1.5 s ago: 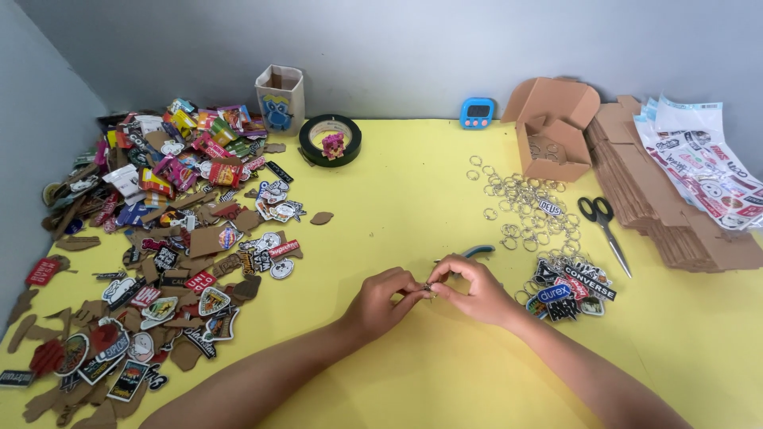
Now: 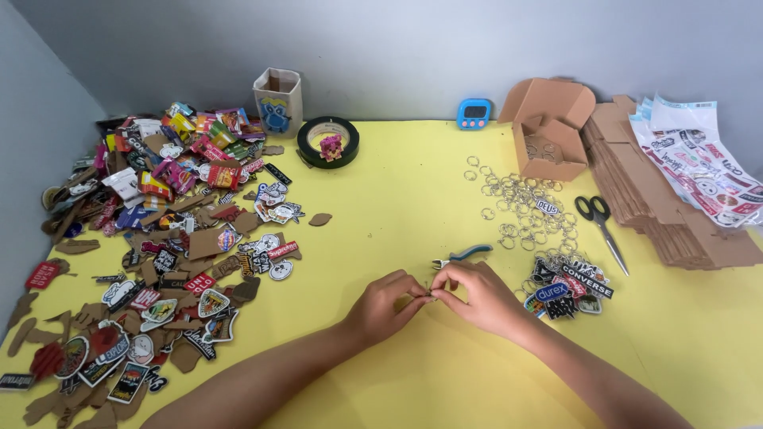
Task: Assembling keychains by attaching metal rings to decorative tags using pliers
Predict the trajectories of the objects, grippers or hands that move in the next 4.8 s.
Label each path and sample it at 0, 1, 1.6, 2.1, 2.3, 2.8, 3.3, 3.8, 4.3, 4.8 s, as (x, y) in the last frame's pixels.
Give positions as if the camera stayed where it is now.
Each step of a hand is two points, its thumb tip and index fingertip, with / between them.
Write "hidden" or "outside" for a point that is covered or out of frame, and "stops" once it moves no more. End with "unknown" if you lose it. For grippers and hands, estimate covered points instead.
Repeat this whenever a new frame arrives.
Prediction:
teal-handled pliers: (458, 257) (458, 257) (458, 257) (454, 265) (454, 265) (482, 236) (442, 292) stops
black-and-white lettered tag with keyring: (428, 297) (426, 299) (426, 291) (420, 285) (419, 286) (423, 292) (424, 310) (424, 315) (424, 315) (424, 309)
left hand: (427, 300)/(420, 298) (429, 307)/(417, 300) (426, 293)/(421, 286) (419, 281)/(423, 276) (420, 282)/(423, 278) (422, 289)/(425, 284) (423, 305)/(425, 302) (423, 310)/(425, 309) (424, 310)/(422, 309) (422, 304)/(421, 301)
right hand: (436, 293)/(435, 292) (436, 298)/(434, 294) (433, 289)/(433, 288) (447, 288)/(455, 248) (454, 279)/(456, 255) (497, 231)/(463, 228) (450, 289)/(440, 280) stops

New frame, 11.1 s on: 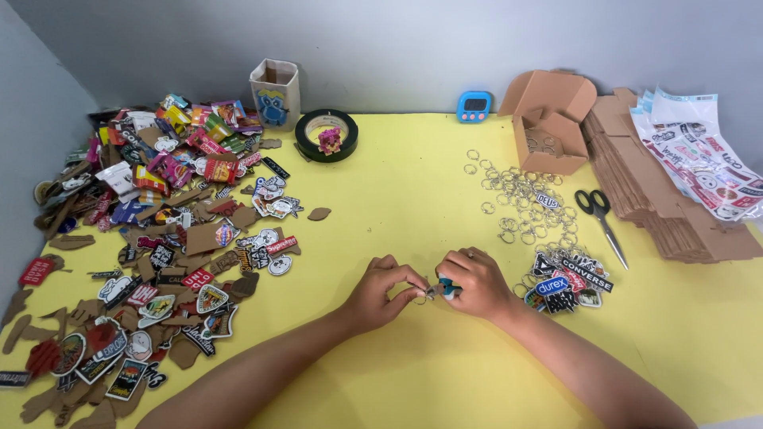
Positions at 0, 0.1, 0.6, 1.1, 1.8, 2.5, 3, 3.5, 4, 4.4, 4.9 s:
teal-handled pliers: (444, 287) (444, 287) (448, 251) stops
black-and-white lettered tag with keyring: (424, 293) (425, 293) (404, 261) (414, 275) (456, 269) (560, 304) stops
white and orange shield-shaped tag: (211, 299) (211, 299) (211, 299) (211, 299) (211, 299) (211, 299) (209, 296) (207, 292) (329, 263) (413, 272) (415, 272)
left hand: (425, 292)/(425, 289) (425, 292)/(425, 288) (403, 258)/(400, 257) (413, 269)/(412, 269) (421, 287)/(418, 281) (413, 289)/(414, 287) (214, 309)/(221, 282) (205, 297)/(215, 280) (328, 269)/(348, 237) (413, 278)/(410, 266) (414, 282)/(410, 262)
right hand: (440, 278)/(446, 280) (442, 278)/(446, 279) (434, 268)/(442, 231) (430, 281)/(430, 278) (466, 250)/(465, 245) (532, 248)/(526, 240) (425, 324)/(417, 328) (422, 322)/(418, 327) (421, 322)/(418, 327) (425, 311)/(419, 315) (458, 272)/(444, 269)

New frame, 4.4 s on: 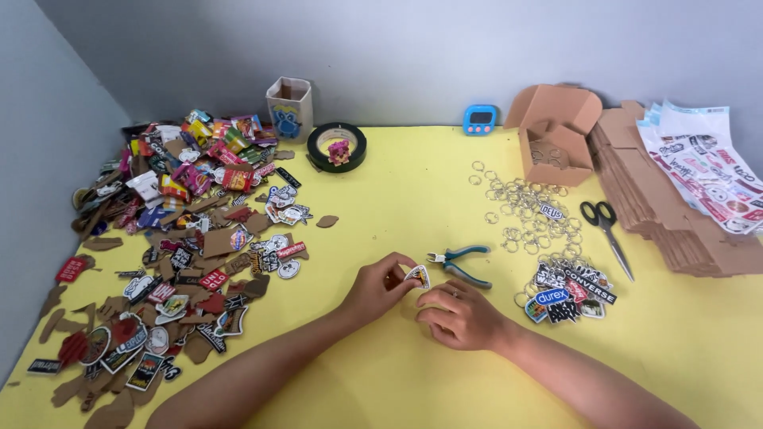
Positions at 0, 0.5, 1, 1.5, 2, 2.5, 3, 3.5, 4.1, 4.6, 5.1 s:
white and orange shield-shaped tag: (417, 278) (419, 278) (417, 275) (423, 279) (420, 279) (427, 285) (427, 288) (424, 287) (428, 293) (420, 279) (422, 278)
thin metal needle: (428, 293) (428, 293) (430, 286) (432, 280) (435, 274) (433, 281) (429, 281) (424, 281) (433, 282) stops
left hand: (417, 284)/(414, 271) (418, 287)/(415, 268) (411, 284)/(420, 266) (417, 284)/(419, 271) (416, 283)/(413, 283) (422, 289)/(417, 288) (422, 292)/(419, 289) (422, 290)/(419, 287) (425, 296)/(424, 293) (415, 286)/(419, 276) (416, 286)/(420, 273)
right hand: (428, 315)/(422, 319) (462, 278)/(448, 276) (436, 286)/(445, 286) (447, 282)/(446, 282) (451, 270)/(442, 270) (436, 283)/(437, 284) stops

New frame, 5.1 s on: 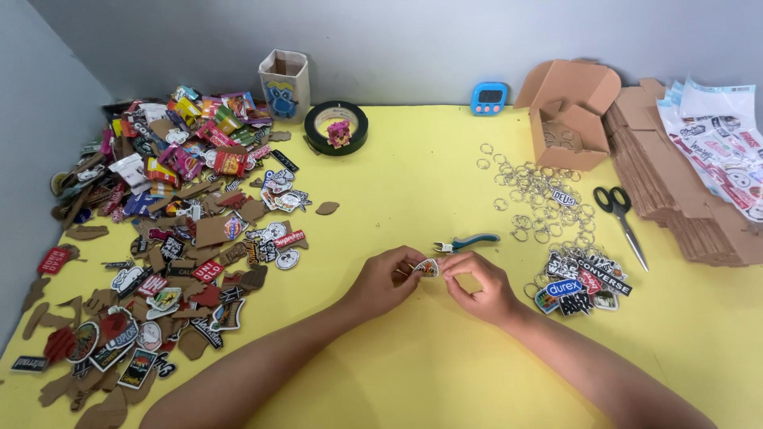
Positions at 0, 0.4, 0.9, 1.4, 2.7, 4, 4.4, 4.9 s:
thin metal needle: (441, 274) (440, 273) (433, 277) (439, 267) (436, 272) (429, 276) stops
left hand: (421, 277)/(424, 263) (423, 282)/(426, 267) (419, 269)/(417, 257) (422, 278)/(422, 264) (423, 280)/(423, 273) (422, 282)/(419, 280) stops

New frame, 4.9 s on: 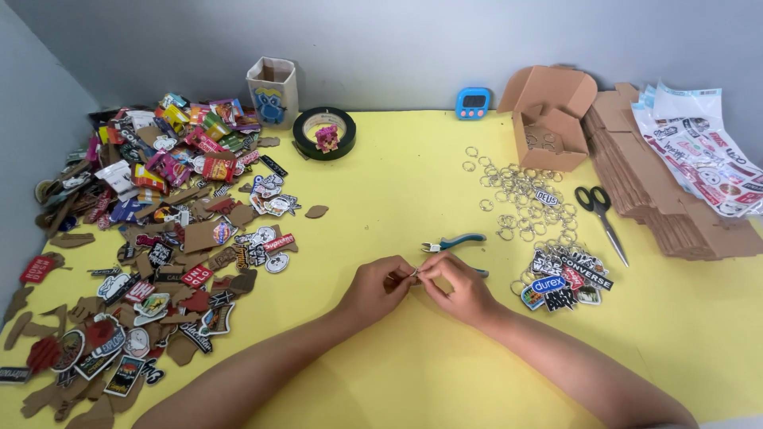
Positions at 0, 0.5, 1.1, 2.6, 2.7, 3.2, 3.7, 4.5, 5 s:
left hand: (413, 281)/(411, 281) (414, 279)/(412, 278) (412, 276)/(410, 275) (414, 282)/(411, 263) (416, 284)/(410, 261) (412, 280)/(402, 256) (411, 280)/(412, 268) (409, 277)/(400, 255) (413, 284)/(406, 258)
right hand: (423, 277)/(429, 279) (421, 274)/(427, 260) (425, 277)/(425, 271) (422, 275)/(421, 277) (425, 270)/(425, 270) (427, 269)/(426, 269) (428, 271)/(428, 270) (429, 269)/(432, 270) (421, 273)/(422, 274)

